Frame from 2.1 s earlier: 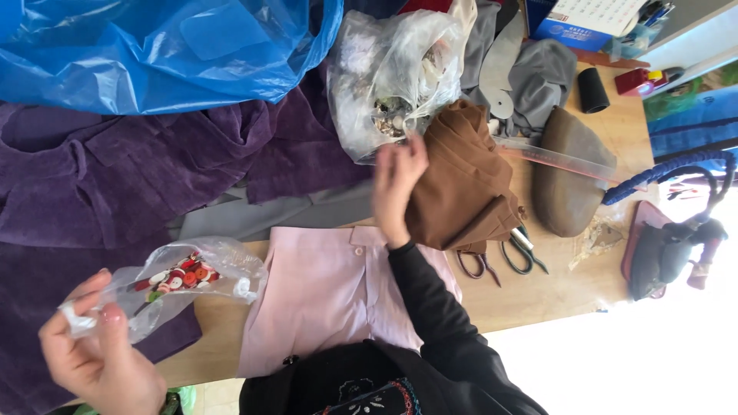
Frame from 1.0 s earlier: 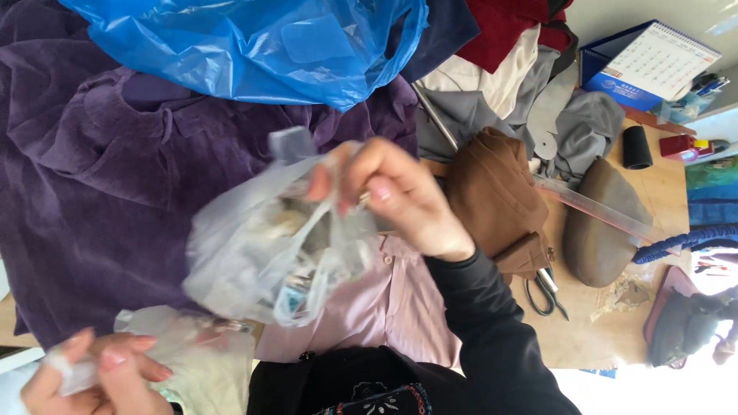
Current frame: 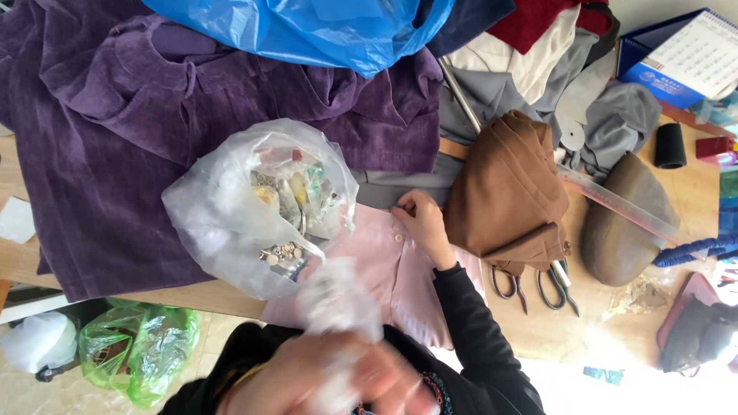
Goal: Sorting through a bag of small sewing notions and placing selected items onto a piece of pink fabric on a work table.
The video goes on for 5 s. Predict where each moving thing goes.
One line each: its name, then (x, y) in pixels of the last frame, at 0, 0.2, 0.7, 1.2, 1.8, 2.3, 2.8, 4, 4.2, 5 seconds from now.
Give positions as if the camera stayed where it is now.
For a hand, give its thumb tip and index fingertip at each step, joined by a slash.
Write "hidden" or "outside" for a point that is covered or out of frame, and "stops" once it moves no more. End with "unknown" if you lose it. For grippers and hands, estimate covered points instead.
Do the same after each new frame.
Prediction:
large translucent bag of sewing notions: (259, 207) (259, 207) (259, 207) (259, 207) (259, 207) (259, 207) (259, 207) (225, 235) (212, 239) (254, 213)
small clear bag of red and white buttons: (337, 305) (395, 324) (421, 205) (388, 322) (365, 296) (377, 284) (369, 275) (349, 274) (268, 219) (277, 172)
left hand: (356, 369)/(407, 389) (408, 280)/(447, 250) (399, 120)/(415, 72) (431, 316)/(433, 318) (387, 275)/(387, 274) (393, 278)/(385, 281) (382, 276)/(364, 293) (202, 311)/(175, 267) (206, 311)/(181, 270) (247, 266)/(239, 248)
right hand: (396, 211)/(402, 206) (444, 208)/(443, 194) (503, 248)/(470, 249) (392, 287)/(391, 277) (398, 327)/(394, 317) (401, 271)/(376, 259) (400, 262)/(384, 269) (365, 285)/(372, 272) (305, 245)/(308, 244) (271, 209)/(260, 201)

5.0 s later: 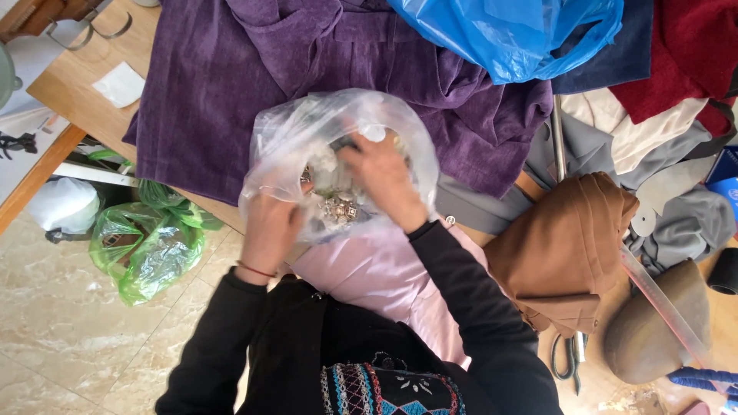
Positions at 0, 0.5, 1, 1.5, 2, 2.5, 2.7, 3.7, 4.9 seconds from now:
large translucent bag of sewing notions: (340, 164) (349, 163) (359, 167) (348, 166) (361, 158) (359, 163) (362, 164) (348, 165) (355, 169)
small clear bag of red and white buttons: (369, 136) (380, 138) (400, 147) hidden hidden hidden hidden hidden hidden
left hand: (301, 211)/(302, 191) (313, 209)/(287, 189) (341, 217)/(331, 174) (369, 180)/(378, 166) (352, 181)/(359, 97) (379, 181)/(374, 140) (351, 160)/(352, 155) (345, 164)/(340, 132) (335, 214)/(337, 196)
right hand: (347, 168)/(342, 156) (362, 166)/(354, 152) (387, 170)/(405, 130) (309, 233)/(303, 211) (407, 136)/(408, 107) (389, 172)/(393, 162) (410, 171)/(418, 142) (384, 179)/(369, 163) (394, 163)/(397, 158)

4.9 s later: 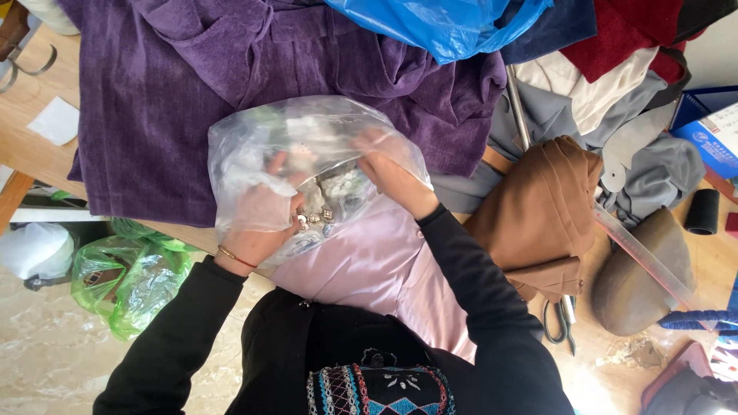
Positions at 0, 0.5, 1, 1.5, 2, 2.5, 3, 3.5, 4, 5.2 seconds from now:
left hand: (301, 221)/(299, 203) (319, 225)/(309, 214) (321, 219)/(310, 210) (288, 181)/(282, 169) (279, 168)/(284, 117) (317, 173)/(287, 159) (290, 170)/(298, 149) (287, 162)/(298, 144) (294, 155)/(315, 147) (337, 175)/(353, 172)
right hand: (350, 161)/(352, 155) (357, 187)/(354, 182) (362, 156)/(360, 160) (311, 144)/(313, 137) (352, 192)/(364, 193) (372, 202)/(366, 183) (365, 134)/(352, 126) (351, 149)/(348, 132) (301, 190)/(294, 194) (384, 152)/(380, 149)

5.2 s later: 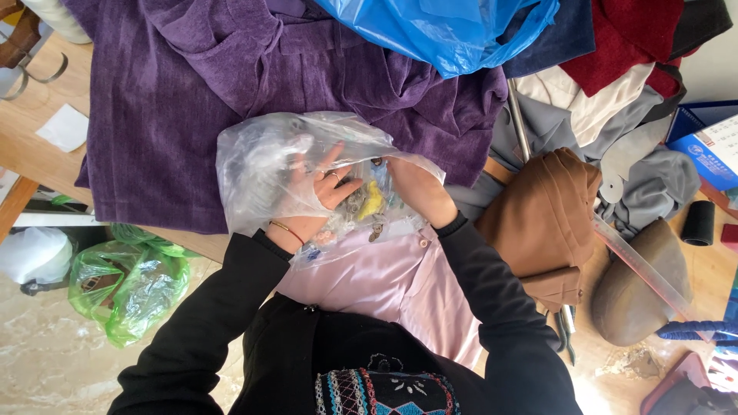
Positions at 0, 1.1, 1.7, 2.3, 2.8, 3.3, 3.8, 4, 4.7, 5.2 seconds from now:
left hand: (341, 185)/(358, 183) (362, 281)/(361, 275) (369, 210)/(367, 201) (379, 180)/(350, 155) (356, 176)/(370, 158) (357, 183)/(363, 178) (358, 185)/(365, 178) (357, 185)/(365, 177) (358, 183)/(365, 176) (384, 224)/(376, 204)
right hand: (387, 163)/(383, 160) (378, 154)/(380, 169) (366, 147)/(373, 154) (379, 142)/(374, 149) (382, 141)/(385, 149) (369, 164)/(378, 159) (369, 166)/(376, 165) (371, 158)/(378, 158) (371, 148)/(381, 162) (371, 163)/(377, 165)

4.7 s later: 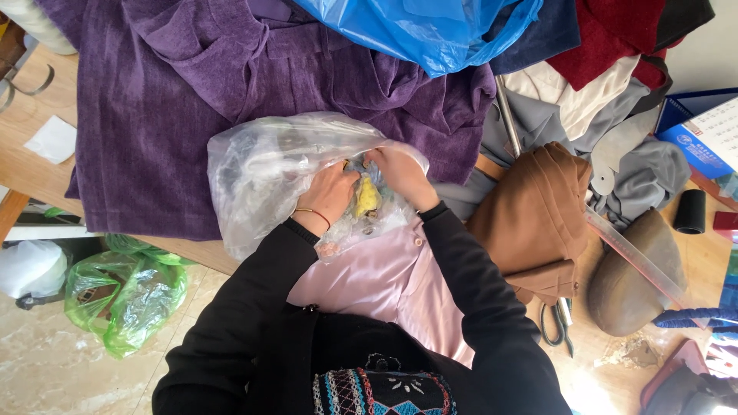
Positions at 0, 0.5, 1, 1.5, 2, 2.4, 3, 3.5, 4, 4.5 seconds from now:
small zip bag of brown metal buttons: hidden hidden (380, 221) (386, 218) (389, 222) (385, 209) (358, 198) (350, 196) (375, 209) (381, 193)
left hand: (351, 186)/(358, 179) (377, 226)/(368, 206) (353, 219)/(368, 202) (375, 220)/(368, 190) (374, 203)/(368, 202) (362, 191)/(359, 195) (328, 174)/(325, 176) (310, 169)/(305, 169) (356, 184)/(345, 176) (345, 177)/(351, 154)
right hand: (362, 151)/(373, 164) (362, 165)/(369, 167) (393, 166)/(385, 164) (413, 195)/(404, 196) (428, 198)/(415, 201) (429, 191)/(424, 203) (430, 195)/(419, 192) (410, 214)/(398, 195) (411, 208)/(410, 191) (415, 199)/(406, 212)

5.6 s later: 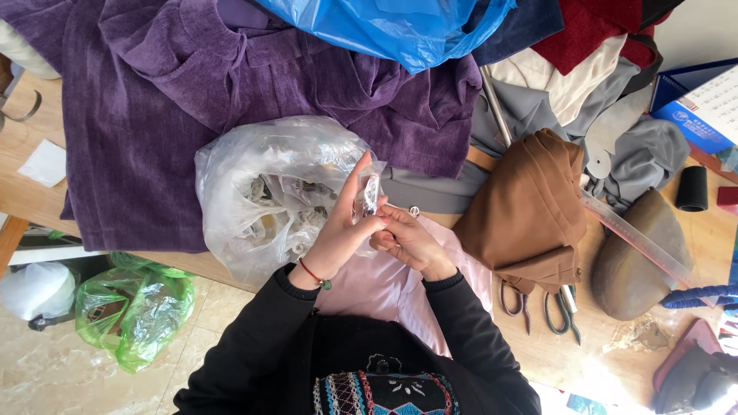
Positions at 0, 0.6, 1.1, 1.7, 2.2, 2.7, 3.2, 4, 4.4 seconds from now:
small zip bag of brown metal buttons: (369, 198) (372, 219) (373, 225) (366, 230) (361, 236) stops
left hand: (387, 220)/(366, 149) (392, 223)/(372, 165) (401, 240)/(388, 198) (400, 241)/(387, 209) (379, 238)/(386, 232) (379, 234)/(385, 229) (379, 233)/(384, 228) (379, 234)/(382, 229) (378, 232)/(385, 222)
right hand: (376, 217)/(372, 221) (416, 214)/(404, 215) (395, 192)/(396, 192) (391, 198)/(397, 196) (391, 218)/(399, 214) (392, 192)/(395, 197) (399, 187)/(393, 187) (385, 215)/(383, 212) (386, 213)/(368, 204)

